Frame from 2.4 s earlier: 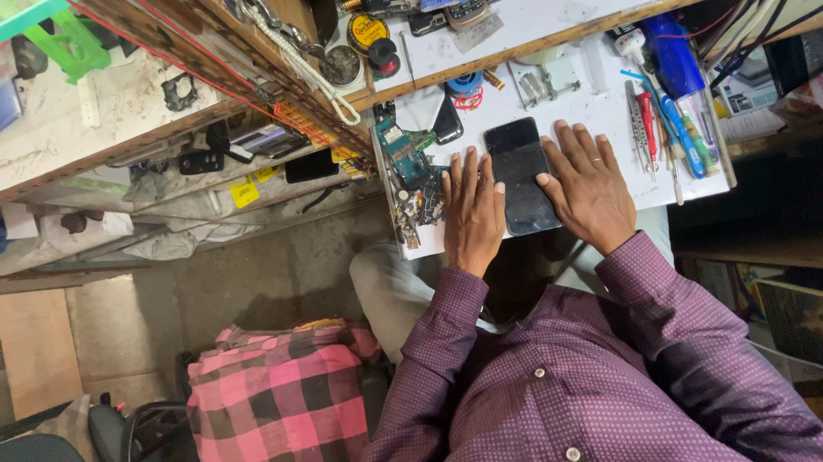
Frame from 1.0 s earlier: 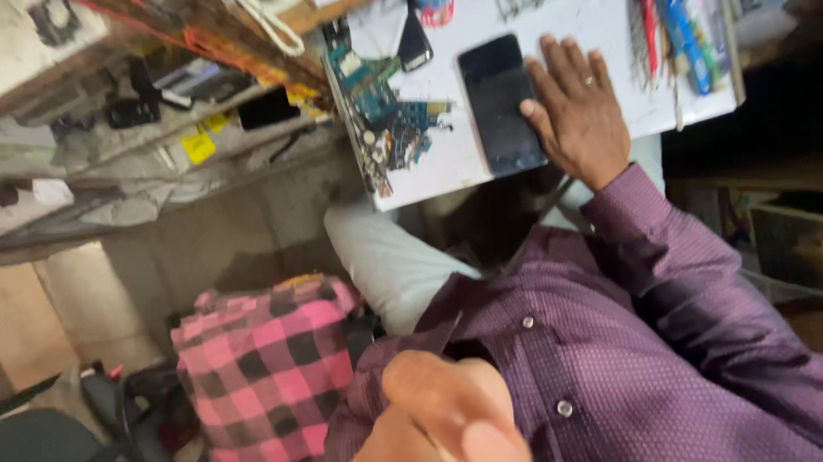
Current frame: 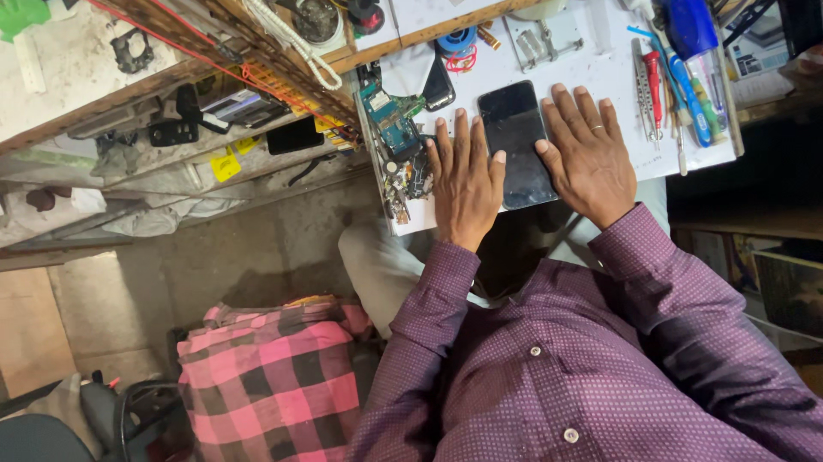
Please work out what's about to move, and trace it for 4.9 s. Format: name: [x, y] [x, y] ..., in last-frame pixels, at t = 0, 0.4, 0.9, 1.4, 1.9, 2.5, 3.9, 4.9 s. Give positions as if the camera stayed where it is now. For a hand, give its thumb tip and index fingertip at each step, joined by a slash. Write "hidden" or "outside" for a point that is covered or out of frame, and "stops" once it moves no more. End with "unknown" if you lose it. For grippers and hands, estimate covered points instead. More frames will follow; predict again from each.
light blue smartphone: [518, 145] [518, 145] [518, 145] [518, 145] [518, 145] [518, 145] [516, 140] [516, 165]
left hand: [499, 155]/[475, 120] [499, 154]/[475, 118] [500, 153]/[474, 117] [500, 150]/[475, 114] [503, 147]/[476, 111] [504, 147]/[475, 112] [316, 69]/[308, 72] [381, 279]/[386, 251]
right hand: [539, 144]/[549, 101] [539, 143]/[546, 102] [538, 142]/[545, 101] [537, 142]/[546, 100] [537, 141]/[546, 100] [539, 139]/[548, 98] [495, 183]/[537, 110] [698, 297]/[773, 253]

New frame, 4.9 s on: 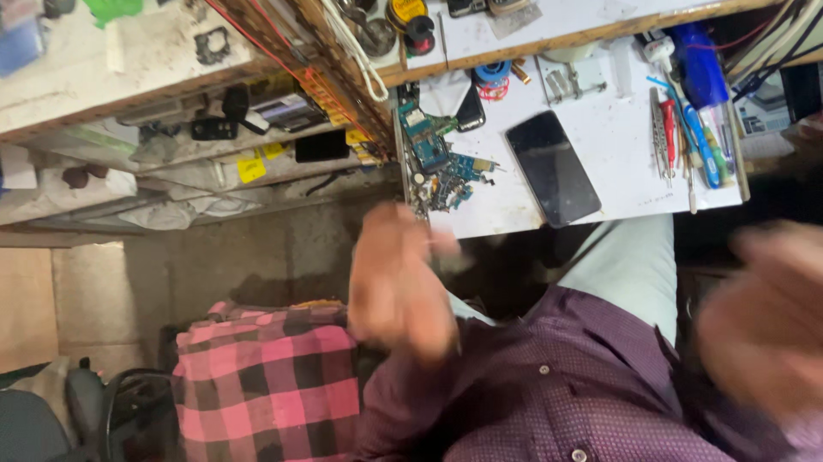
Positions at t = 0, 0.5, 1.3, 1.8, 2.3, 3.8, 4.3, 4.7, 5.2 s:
light blue smartphone: [553, 168] [553, 168] [547, 168] [537, 171] [544, 168] [547, 154] [524, 175] [523, 178] [528, 173]
SIM ejector pin on thin black cord: hidden hidden hidden hidden hidden [460, 135] [482, 141] stops
left hand: [413, 269]/[417, 246] outside [544, 194]/[513, 152] [532, 176]/[508, 137] [474, 143]/[468, 133] [456, 149]/[457, 137] [489, 149]/[486, 139] stops

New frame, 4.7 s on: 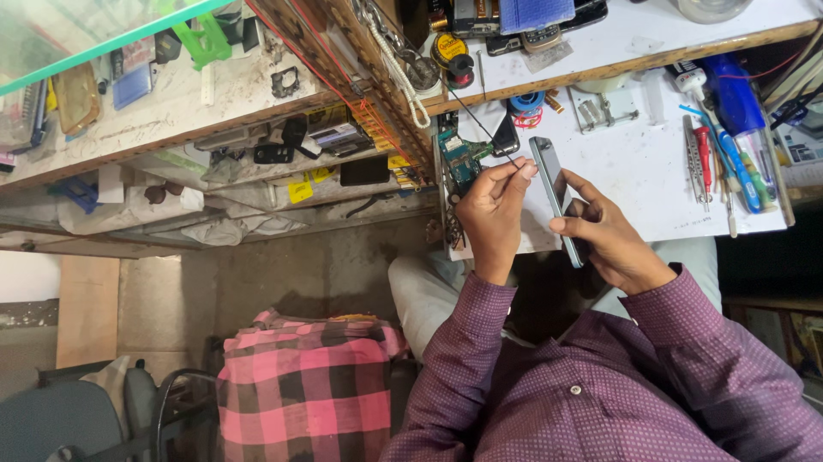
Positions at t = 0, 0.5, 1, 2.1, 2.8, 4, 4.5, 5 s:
light blue smartphone: [557, 201] [562, 197] [564, 194] [600, 200] [588, 195] [587, 197] [581, 196] [578, 193]
left hand: [528, 171]/[524, 164] [527, 173]/[521, 168] [529, 174]/[521, 170] [557, 183]/[557, 172] [548, 181]/[548, 171] [551, 179]/[549, 173] [530, 185]/[537, 173] [520, 186]/[522, 181]
right hand: [554, 225]/[558, 176] [545, 230]/[577, 165] [540, 232]/[587, 152] [570, 242]/[641, 174] [565, 239]/[630, 167] [567, 240]/[625, 169] [566, 240]/[617, 168] [565, 240]/[615, 169]

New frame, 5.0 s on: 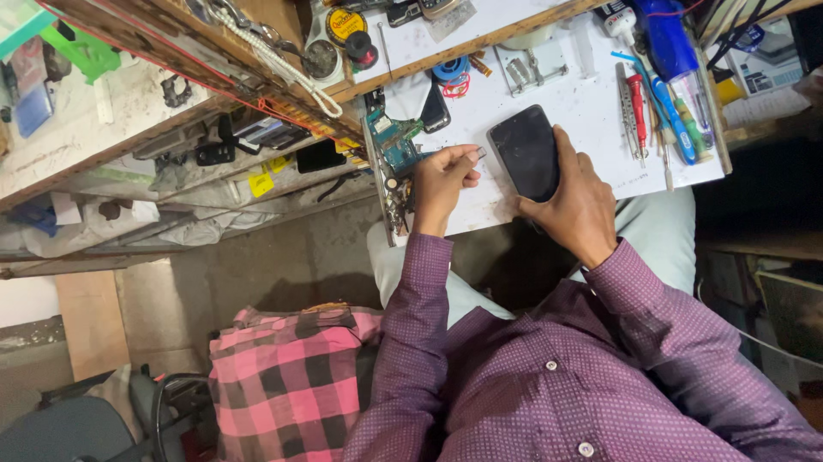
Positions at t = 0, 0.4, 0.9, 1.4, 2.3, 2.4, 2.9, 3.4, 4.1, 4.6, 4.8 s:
light blue smartphone: [527, 157] [531, 156] [544, 159] [544, 177] [557, 183] [557, 184] [554, 187] [518, 191] [486, 179] [494, 181] [499, 181]
small SIM card tray: [481, 154] [464, 146] [474, 187] hidden hidden hidden hidden hidden hidden hidden hidden
left hand: [474, 153]/[478, 146] [456, 142]/[460, 138] [473, 185]/[468, 183] [521, 157]/[504, 111] [513, 146]/[511, 121] [519, 153]/[511, 126] [521, 154]/[508, 130] [498, 161]/[491, 137] [469, 162]/[493, 130] [483, 157]/[497, 140] [489, 159]/[502, 148]
right hand: [521, 206]/[563, 125] [528, 200]/[567, 121] [520, 197]/[573, 124] [551, 190]/[532, 160] [582, 172]/[525, 189] [584, 170]/[527, 196] [590, 163]/[519, 181] [527, 205]/[527, 156] [516, 225]/[511, 196] [532, 208]/[528, 199] [530, 205]/[525, 200]

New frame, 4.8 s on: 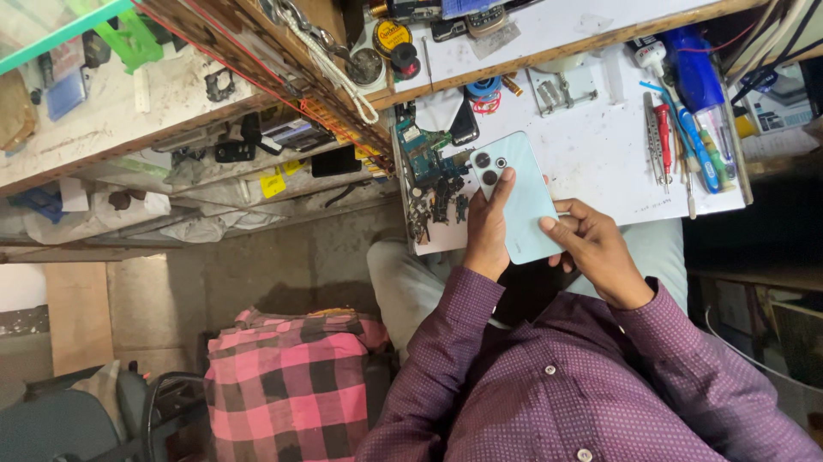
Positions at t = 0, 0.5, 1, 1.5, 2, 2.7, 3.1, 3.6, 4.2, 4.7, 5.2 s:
light blue smartphone: [517, 198] [545, 179] [543, 183] [545, 183] [558, 181] [549, 179] [535, 190] [529, 193] [514, 185] [530, 197] [546, 204]
black screen protector sheet with yellow logo: hidden hidden hidden hidden [418, 39] [593, 135] [591, 148] [619, 155] [579, 204] [592, 233] [660, 161]
left hand: [511, 175]/[521, 166] [449, 61]/[420, 29] [395, 16]/[380, 19] [402, 16]/outside [459, 91]/[412, 53] [534, 196]/[539, 184] [525, 191]/[533, 178] [520, 194]/[538, 184] [510, 186]/[524, 177] [526, 197]/[541, 188] [535, 208]/[547, 199]
right hand: [546, 223]/[540, 218] [562, 210]/[558, 201] [561, 212]/[557, 203] [564, 212]/[559, 205] [588, 199]/[569, 198] [574, 209]/[560, 197] [590, 192]/[582, 206] [601, 187]/[586, 193] [582, 243]/[577, 239] [604, 209]/[574, 185] [607, 179]/[603, 181]

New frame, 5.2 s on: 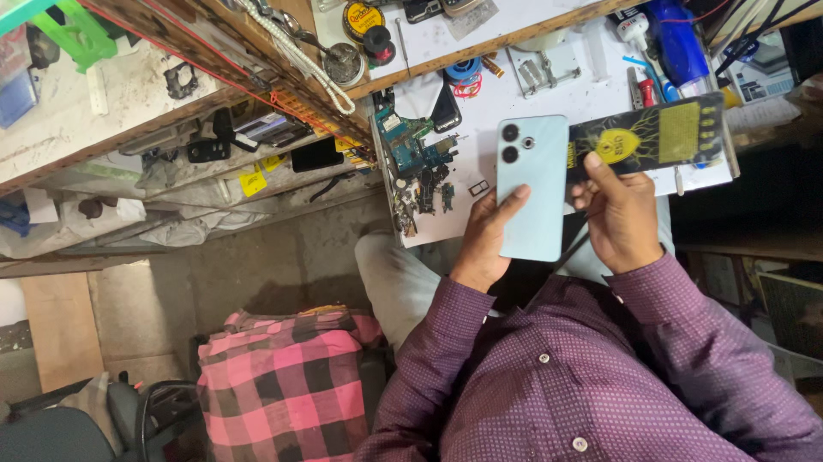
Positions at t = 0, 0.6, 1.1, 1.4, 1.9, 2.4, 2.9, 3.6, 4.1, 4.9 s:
light blue smartphone: [532, 187] [548, 202] [545, 200] [525, 191] [521, 183] stops
black screen protector sheet with yellow logo: [646, 137] [657, 194] [643, 236] [694, 141] [664, 153] [630, 138] [625, 136] [595, 172] [612, 165] [600, 178]
left hand: [522, 192]/[534, 183] [538, 200]/[551, 197] [533, 198]/[545, 191] [523, 193]/[533, 184] [531, 176]/[524, 167] [525, 177]/[496, 154] [525, 177]/[496, 154] [522, 178]/[494, 155] stops
right hand: [593, 159]/[589, 161] [604, 178]/[607, 156] [596, 223]/[586, 203] [630, 169]/[615, 168] [588, 189]/[588, 173] [563, 179]/[564, 174] [562, 179]/[561, 173] [553, 184]/[564, 178] stops

